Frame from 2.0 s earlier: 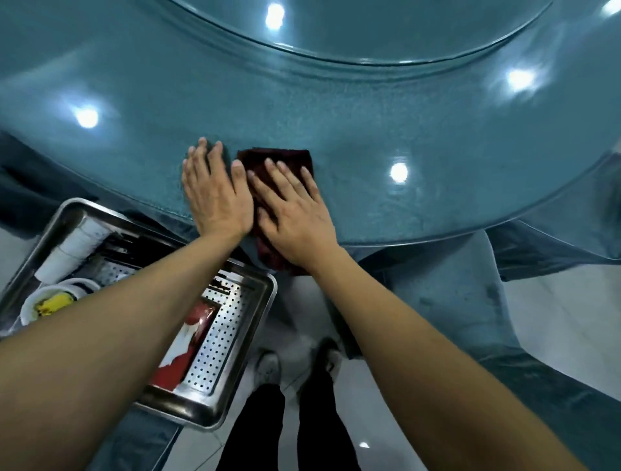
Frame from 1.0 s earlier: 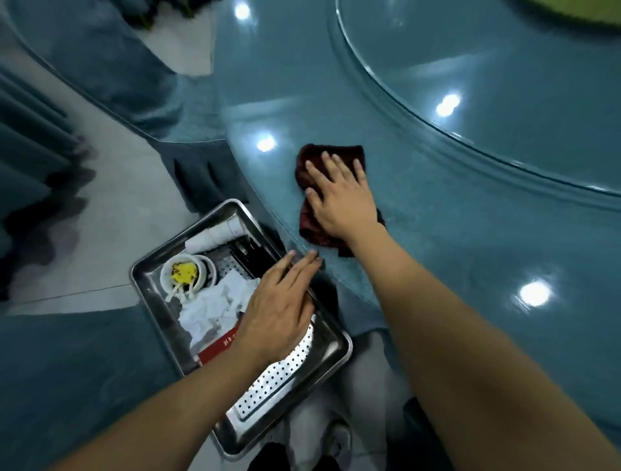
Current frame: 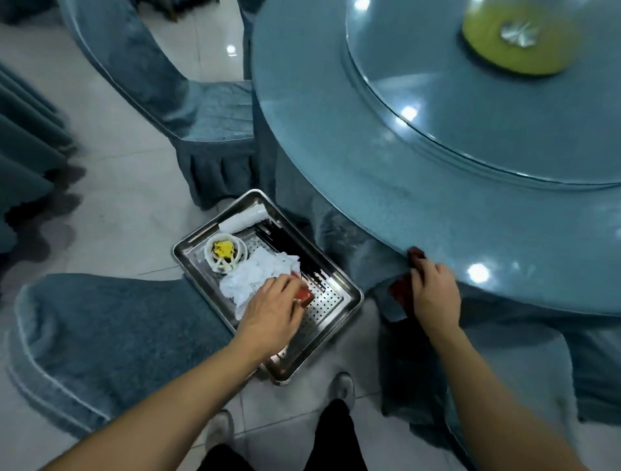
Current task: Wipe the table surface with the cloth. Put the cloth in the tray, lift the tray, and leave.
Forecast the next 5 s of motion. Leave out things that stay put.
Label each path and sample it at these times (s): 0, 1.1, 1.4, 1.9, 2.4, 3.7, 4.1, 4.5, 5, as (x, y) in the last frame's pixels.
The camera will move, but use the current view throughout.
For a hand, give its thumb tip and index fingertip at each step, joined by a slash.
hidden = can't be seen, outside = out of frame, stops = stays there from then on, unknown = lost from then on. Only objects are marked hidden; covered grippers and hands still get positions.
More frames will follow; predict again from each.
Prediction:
dark red cloth: (408, 282) (230, 336) (241, 314) (297, 333) (309, 322) (300, 317) (279, 305) (230, 247) (75, 113)
metal tray with dishes and tissues: (267, 284) (267, 284) (267, 284) (267, 284) (267, 284) (265, 271) (233, 262) (170, 221) outside
left hand: (299, 301)/(305, 285) (225, 312)/(207, 318) (234, 277)/(230, 280) (230, 270)/(233, 272) (226, 263)/(231, 264) (229, 223)/(228, 202) (188, 196)/(187, 177) (68, 151)/(84, 131) outside
right hand: (415, 273)/(419, 267) (224, 334)/(245, 301) (257, 310)/(265, 299) (307, 333)/(313, 331) (303, 326)/(318, 324) (317, 329)/(338, 330) (312, 323)/(328, 312) (278, 262)/(293, 247) (147, 115)/(162, 106)

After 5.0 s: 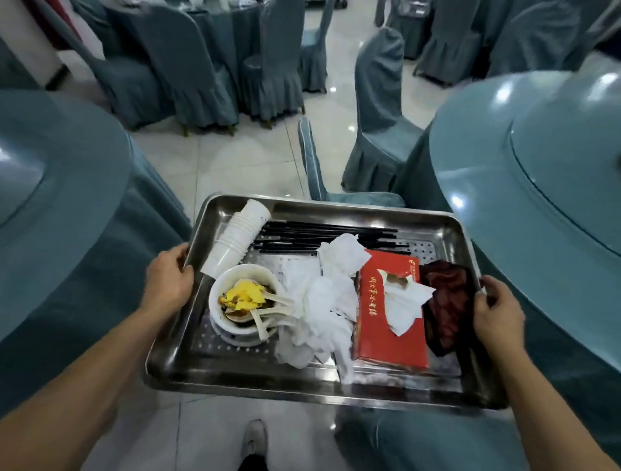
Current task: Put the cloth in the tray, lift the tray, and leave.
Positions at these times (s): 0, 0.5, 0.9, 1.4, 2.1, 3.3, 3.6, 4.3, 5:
dark red cloth: (446, 306) (337, 178) (321, 107) (313, 54) (346, 5) outside outside outside outside
metal tray with dishes and tissues: (330, 299) (235, 183) (243, 114) (253, 63) (302, 10) outside outside outside outside
left hand: (187, 267)/(191, 243) (109, 162)/(122, 150) (139, 94)/(146, 86) (177, 44)/(181, 37) outside outside outside outside outside
right hand: (480, 295)/(482, 281) (372, 171)/(377, 170) (347, 106)/(350, 105) (335, 60)/(339, 61) (364, 14)/(367, 15) outside outside outside outside

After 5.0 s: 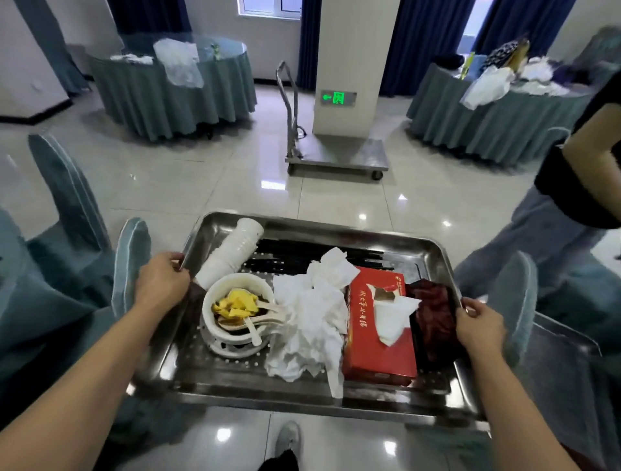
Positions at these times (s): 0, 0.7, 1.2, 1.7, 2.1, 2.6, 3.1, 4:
dark red cloth: (433, 320) (404, 170) (398, 127) (396, 104) (389, 92) (378, 99) (369, 124) (363, 146)
metal tray with dishes and tissues: (312, 314) (338, 170) (348, 129) (355, 104) (355, 97) (349, 101) (344, 125) (341, 147)
left hand: (183, 272)/(186, 259) (272, 139)/(271, 136) (297, 106)/(295, 105) (314, 84)/(313, 83) (318, 82)/(315, 82) (320, 90)/(316, 91) (318, 116)/(318, 115) (320, 138)/(319, 137)
right hand: (459, 311)/(460, 302) (418, 168)/(419, 167) (410, 123)/(410, 123) (405, 101)/(406, 102) (398, 89)/(398, 90) (384, 96)/(386, 97) (372, 121)/(373, 122) (365, 143)/(368, 144)

